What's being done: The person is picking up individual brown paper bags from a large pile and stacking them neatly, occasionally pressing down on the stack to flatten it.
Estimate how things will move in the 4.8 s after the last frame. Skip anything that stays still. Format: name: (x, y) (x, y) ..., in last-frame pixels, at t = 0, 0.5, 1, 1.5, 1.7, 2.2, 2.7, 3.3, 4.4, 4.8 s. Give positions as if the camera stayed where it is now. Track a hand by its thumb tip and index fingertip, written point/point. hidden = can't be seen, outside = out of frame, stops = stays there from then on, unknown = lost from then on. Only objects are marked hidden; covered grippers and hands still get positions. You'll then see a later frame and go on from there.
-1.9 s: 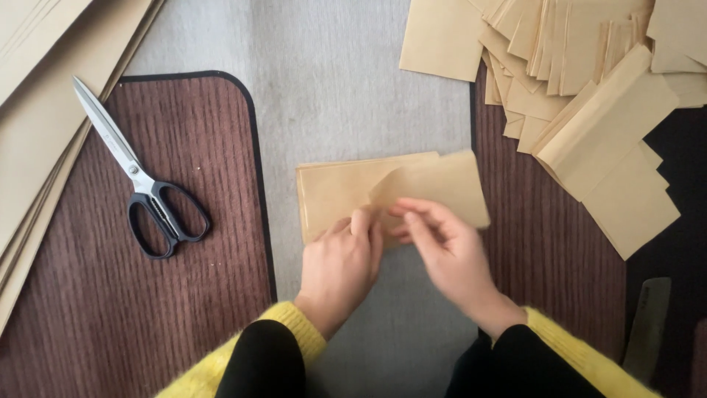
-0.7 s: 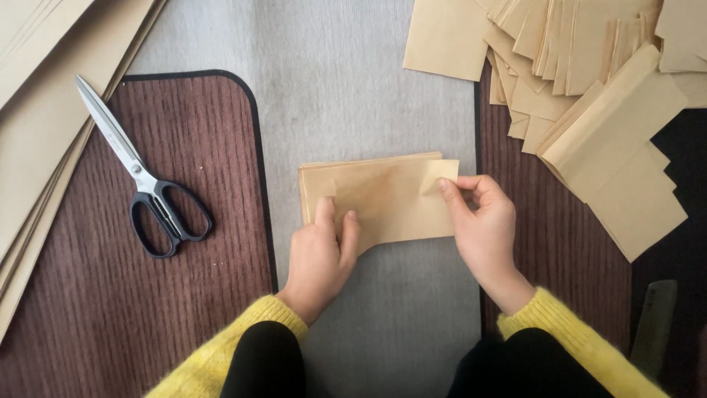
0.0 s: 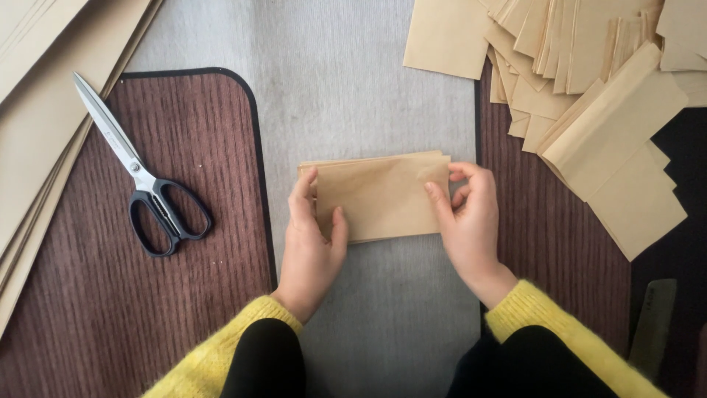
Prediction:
brown paper bag: (615, 123) (615, 123) (615, 123) (615, 123) (615, 123) (615, 123) (615, 123) (614, 121) (371, 287) (376, 218)
left hand: (337, 213)/(311, 163) (329, 211)/(294, 178) (324, 215)/(295, 174) (323, 215)/(295, 175) (321, 212)/(307, 168) (356, 219)/(369, 188) (353, 237)/(389, 191) (359, 241)/(385, 195) (379, 255)/(384, 219) (357, 268)/(365, 241)
right hand: (433, 185)/(453, 168) (431, 187)/(453, 164) (428, 189)/(448, 161) (432, 186)/(447, 162) (428, 185)/(448, 160) (426, 188)/(424, 156) (548, 180)/(581, 150) (570, 165)/(571, 164) (435, 223)/(429, 215) (442, 196)/(433, 186)

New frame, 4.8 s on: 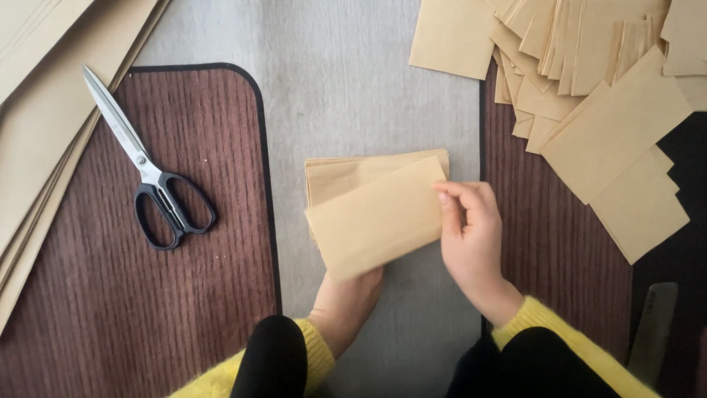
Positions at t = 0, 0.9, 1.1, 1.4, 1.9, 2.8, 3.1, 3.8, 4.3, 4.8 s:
brown paper bag: (378, 217) (374, 194) (373, 193) (373, 193) (373, 193) (373, 193) (373, 193) (373, 193) (373, 193) hidden
brown paper bag: (619, 125) (619, 125) (619, 125) (619, 125) (619, 125) (619, 125) (619, 125) (613, 125) (371, 227) (381, 201)
left hand: (358, 267)/(366, 240) (414, 265)/(431, 199) (389, 249)/(393, 161) (391, 248)/(388, 160) (390, 257)/(393, 176) (377, 248)/(383, 210) (374, 248)/(386, 214) (378, 262)/(386, 226) (362, 273)/(381, 243) (373, 265)/(380, 229)
right hand: (444, 196)/(435, 186) (437, 197)/(434, 170) (436, 196)/(436, 170) (439, 196)/(438, 171) (438, 198)/(432, 164) (544, 174)/(575, 148) (556, 169)/(554, 165) (576, 165)/(598, 162) (437, 243)/(435, 228) (429, 186)/(451, 159)

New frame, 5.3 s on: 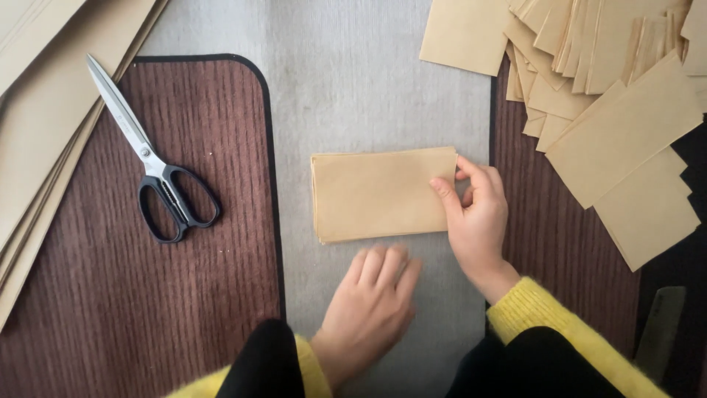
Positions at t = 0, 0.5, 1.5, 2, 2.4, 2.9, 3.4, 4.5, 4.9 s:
brown paper bag: (624, 129) (624, 129) (624, 129) (624, 129) (624, 129) (624, 129) (624, 129) (470, 201) (418, 225)
left hand: (401, 287)/(407, 274) (404, 236)/(412, 187) (389, 251)/(376, 165) (384, 251)/(382, 174) (388, 244)/(379, 169) (369, 220)/(360, 162) (353, 211)/(332, 149) (400, 228)/(408, 199) (344, 215)/(341, 202)
right hand: (438, 182)/(456, 160) (434, 180)/(455, 160) (380, 228)/(393, 159) (394, 249)/(389, 174) (392, 246)/(392, 169) (400, 235)/(400, 164) (512, 181)/(524, 158) unknown

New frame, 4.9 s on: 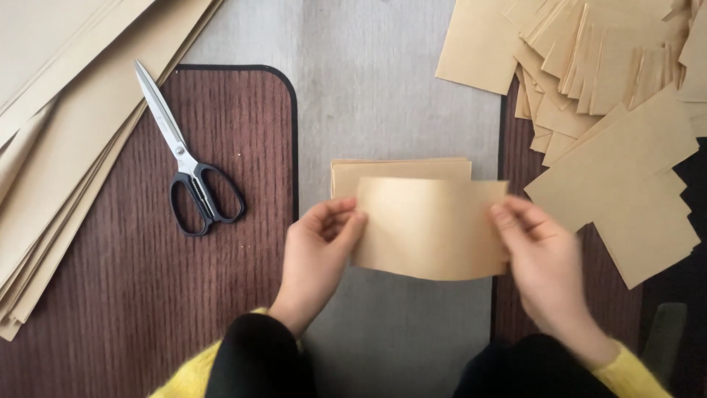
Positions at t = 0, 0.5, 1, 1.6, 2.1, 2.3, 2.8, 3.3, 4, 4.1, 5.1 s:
brown paper bag: (431, 228) (408, 198) (402, 199) (401, 201) (401, 201) (401, 201) (401, 201) (401, 201) hidden hidden hidden
brown paper bag: (611, 159) (611, 159) (611, 159) (611, 159) (611, 159) (611, 159) (624, 190) (434, 230) (405, 201) (404, 200) (403, 190)
left hand: (361, 216)/(358, 204) (344, 199)/(337, 189) (338, 200)/(326, 184) (338, 204)/(330, 186) (326, 201)/(314, 180) (333, 200)/(325, 173) (372, 221)/(380, 192) (356, 214)/(362, 222) (342, 201)/(332, 186) (340, 200)/(330, 185) (342, 198)/(344, 181)
right hand: (499, 212)/(500, 199) (472, 193)/(479, 177) (467, 194)/(473, 181) (465, 192)/(470, 181) (510, 196)/(517, 183) (530, 208)/(560, 185) (632, 196)/(639, 195) (510, 212)/(505, 204) (470, 190)/(475, 183) (468, 191)/(474, 182) (556, 180)/(573, 167)

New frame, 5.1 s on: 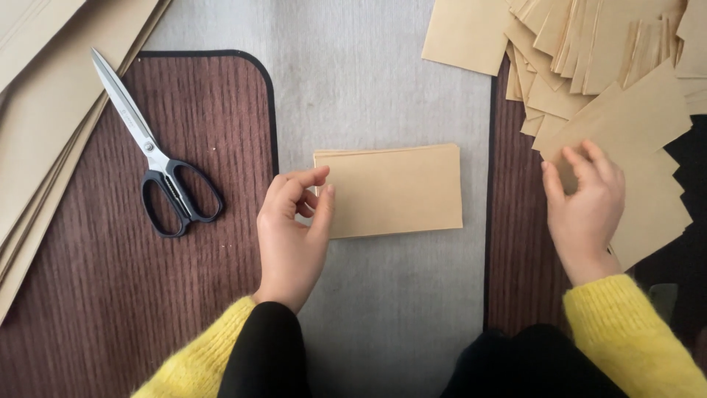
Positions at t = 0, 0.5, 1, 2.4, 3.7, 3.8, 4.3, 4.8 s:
brown paper bag: (619, 129) (647, 132) (483, 227) (389, 189) (381, 192) (381, 192) (381, 192) hidden
brown paper bag: hidden (605, 137) (605, 137) (605, 137) (590, 175) (505, 205) (396, 210) (391, 189)
left hand: (327, 191)/(329, 173) (331, 197)/(340, 176) (380, 220)/(386, 191) (337, 189)/(315, 171) (357, 195)/(365, 176) (364, 196)/(375, 179) (339, 199)/(329, 193) (339, 189)/(315, 169)
right hand: (549, 163)/(566, 149) (651, 164)/(648, 160) (633, 160)/(614, 177) (459, 186)/(470, 181) (683, 171)/(672, 154) (624, 179)/(617, 172) (469, 198)/(469, 185) (463, 177)/(468, 163)

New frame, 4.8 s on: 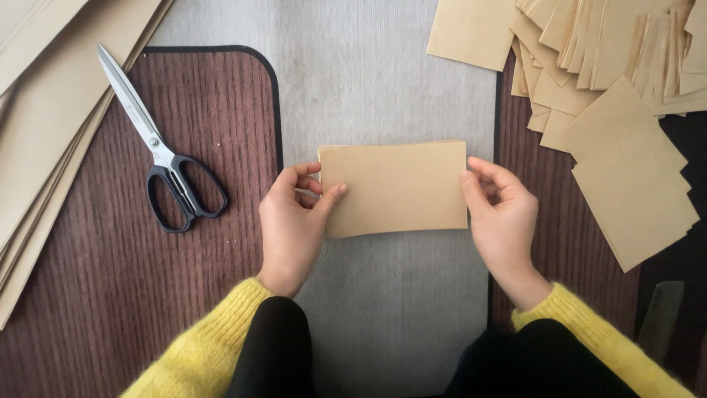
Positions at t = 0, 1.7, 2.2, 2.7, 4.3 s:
brown paper bag: (394, 188) (420, 189) stops
right hand: (467, 176)/(471, 162) (550, 181)/(547, 168) (558, 183)/(559, 170) (566, 184)/(567, 171) (596, 189)/(599, 186)

